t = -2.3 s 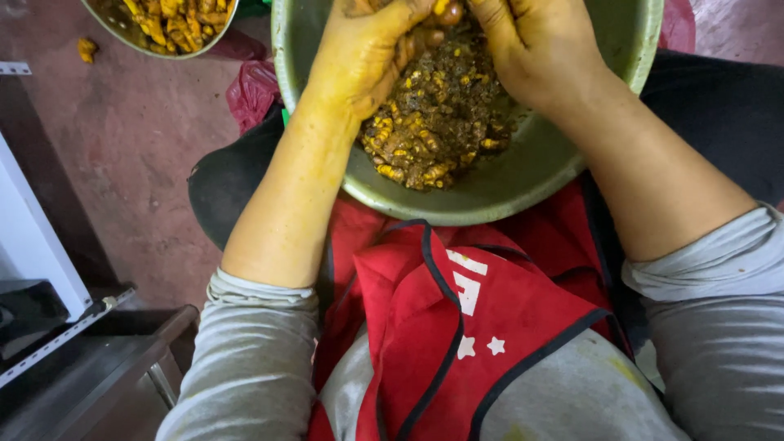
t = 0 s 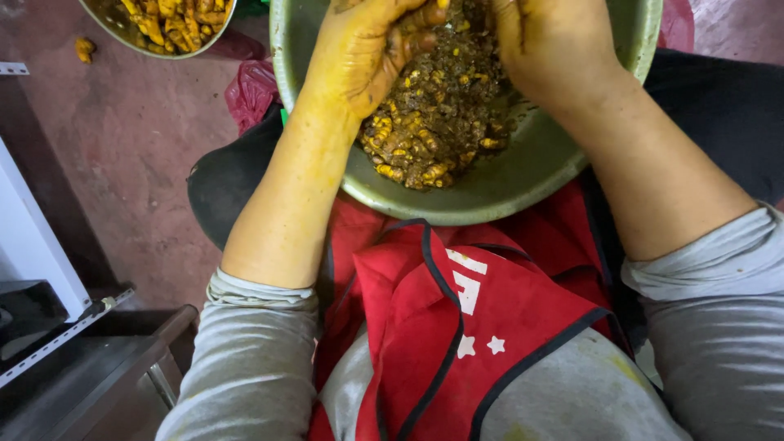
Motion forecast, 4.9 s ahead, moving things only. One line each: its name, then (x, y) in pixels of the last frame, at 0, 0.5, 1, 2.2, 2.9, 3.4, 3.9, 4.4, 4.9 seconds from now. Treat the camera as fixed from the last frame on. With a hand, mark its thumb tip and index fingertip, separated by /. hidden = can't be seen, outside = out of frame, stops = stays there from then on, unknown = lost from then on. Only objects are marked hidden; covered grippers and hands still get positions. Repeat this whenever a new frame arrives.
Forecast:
small kitchen knife: hidden hidden hidden hidden hidden hidden (456, 14) (454, 33) (455, 22)
small turmeric root: (442, 4) (458, 10) (453, 13) (455, 14) (441, 5) (445, 7) (446, 4) hidden hidden
left hand: outside (444, 3)/outside (440, 3)/outside (444, 5)/outside outside outside outside outside (397, 58)/(401, 50)

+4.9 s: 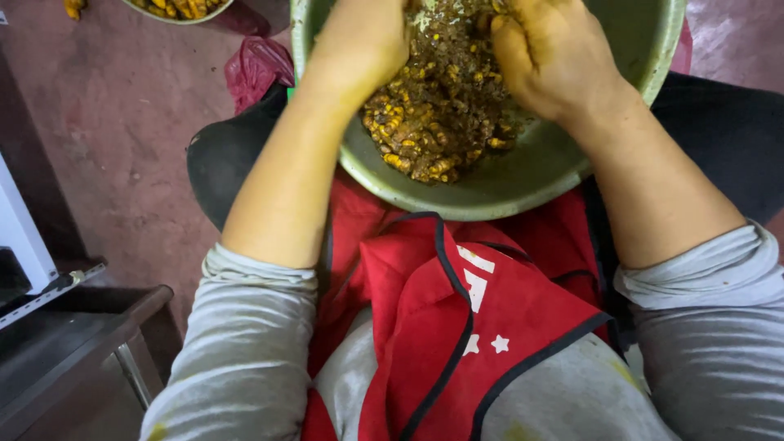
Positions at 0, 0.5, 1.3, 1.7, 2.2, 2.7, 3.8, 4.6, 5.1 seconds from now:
small kitchen knife: (480, 15) (483, 4) (486, 15) (483, 19) (491, 14) (481, 21) (485, 11) (495, 3) (484, 12)
left hand: (412, 47)/(417, 39) (391, 29)/(407, 32) outside outside outside outside outside outside outside
right hand: (506, 22)/(511, 23) (458, 48)/(493, 12) (468, 33)/(510, 20) (472, 36)/(507, 20) (477, 35)/(510, 17) (462, 33)/(510, 23) (466, 27)/(504, 16) (475, 24)/outside (467, 29)/(504, 15)

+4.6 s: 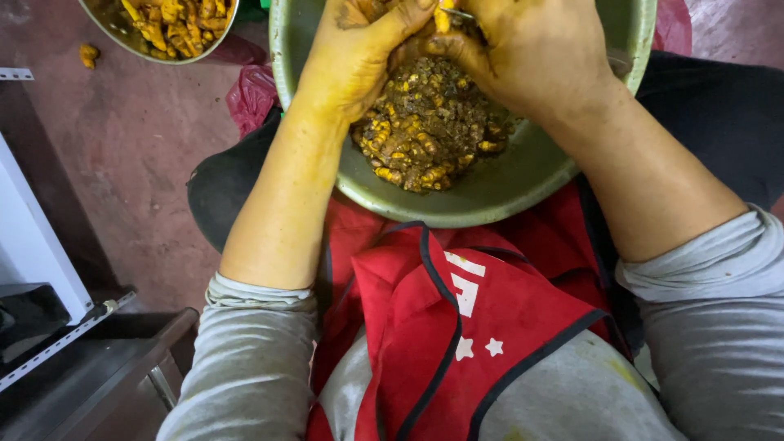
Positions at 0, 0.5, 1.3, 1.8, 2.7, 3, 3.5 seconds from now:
small turmeric root: (443, 16) (442, 12) (447, 16) (446, 17) (428, 9) (445, 15) (444, 15)
left hand: (431, 4)/outside (432, 3)/(428, 3) (439, 8)/(443, 1) (435, 6)/(425, 7) outside (436, 9)/outside (436, 3)/(440, 1)
right hand: (444, 36)/(468, 4) (437, 42)/(472, 24) (441, 44)/(475, 17) (435, 46)/(478, 18) (439, 39)/(480, 10) (435, 43)/(479, 7) (433, 40)/(476, 26)

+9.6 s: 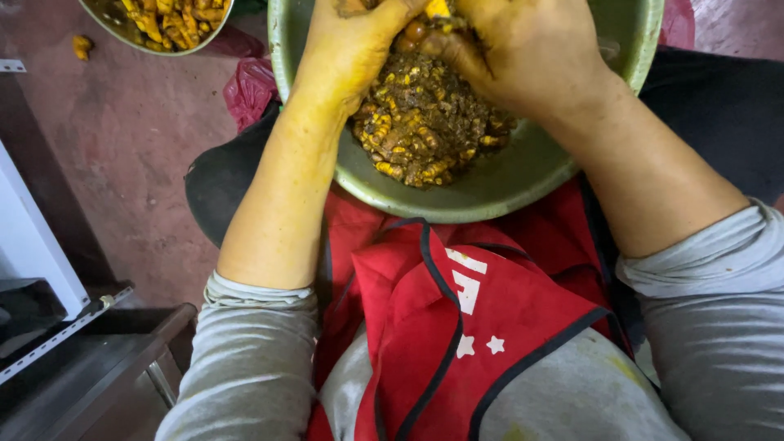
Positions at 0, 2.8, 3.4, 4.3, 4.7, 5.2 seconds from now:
left hand: outside/(396, 8) outside outside outside outside unknown
right hand: (437, 38)/(463, 9) (441, 40)/(469, 9) (441, 41)/(474, 34) (437, 46)/(460, 5) (441, 45)/(469, 21) (434, 67)/(472, 53)

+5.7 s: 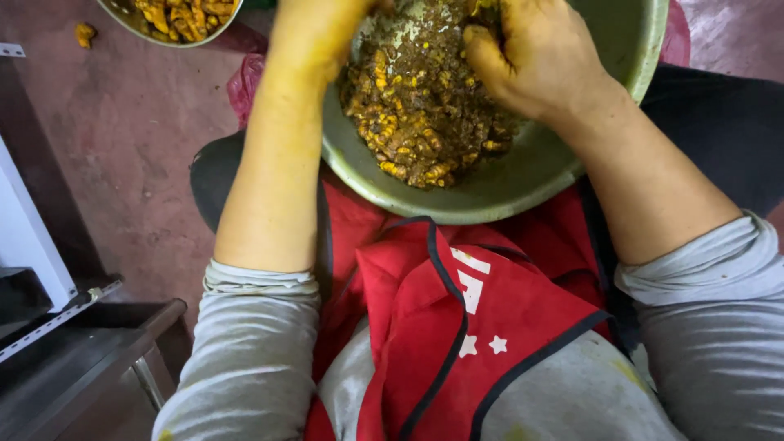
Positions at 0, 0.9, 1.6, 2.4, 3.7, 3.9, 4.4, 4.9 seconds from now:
small kitchen knife: (448, 50) (447, 51) (468, 74) (490, 98) (469, 15) outside outside (442, 68)
ridged turmeric root: hidden hidden (433, 62) (410, 93) (431, 36) (423, 8) (418, 5) (408, 6)
left hand: (400, 4)/(378, 9) (386, 71)/(390, 35) (428, 39)/(420, 9) (429, 100)/(425, 89) outside outside outside outside
right hand: (475, 32)/(490, 10) (471, 97)/(455, 27) (493, 89)/(491, 45) (504, 133)/(518, 105) (491, 81)/(505, 31) (496, 48)/(491, 1) (489, 70)/(490, 25) (469, 106)/(469, 76)

